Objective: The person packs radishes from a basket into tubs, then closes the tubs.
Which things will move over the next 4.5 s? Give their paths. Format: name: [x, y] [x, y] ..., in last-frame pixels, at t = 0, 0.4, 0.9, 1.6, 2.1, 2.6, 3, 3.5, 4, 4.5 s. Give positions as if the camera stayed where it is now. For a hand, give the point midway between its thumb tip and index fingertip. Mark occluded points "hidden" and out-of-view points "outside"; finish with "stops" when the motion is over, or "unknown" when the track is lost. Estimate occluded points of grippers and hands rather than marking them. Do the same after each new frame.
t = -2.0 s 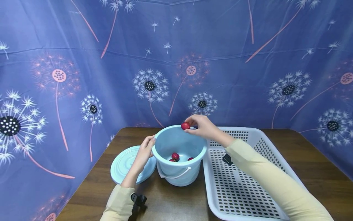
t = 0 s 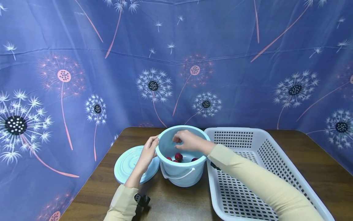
round light blue tub lid: [135, 165] [135, 165] [135, 165] [135, 165] [135, 165] [133, 167] [136, 166] [137, 164] [132, 166] [121, 158]
left hand: [162, 138] [162, 138] [162, 138] [145, 144] [119, 150] [114, 158] [115, 158] [118, 158] [114, 159] [97, 156]
right hand: [176, 146] [177, 144] [181, 136] [163, 132] [140, 142] [139, 157] [143, 166] [152, 172] [144, 174] [133, 164]

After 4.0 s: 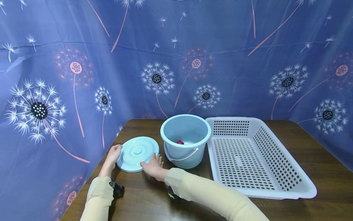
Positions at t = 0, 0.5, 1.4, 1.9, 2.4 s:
round light blue tub lid: [138, 153] [128, 146] [142, 115] [170, 116] [183, 124]
left hand: [121, 147] [107, 144] [115, 120] [146, 119] [160, 125]
right hand: [151, 159] [141, 149] [164, 105] [195, 107] [209, 116]

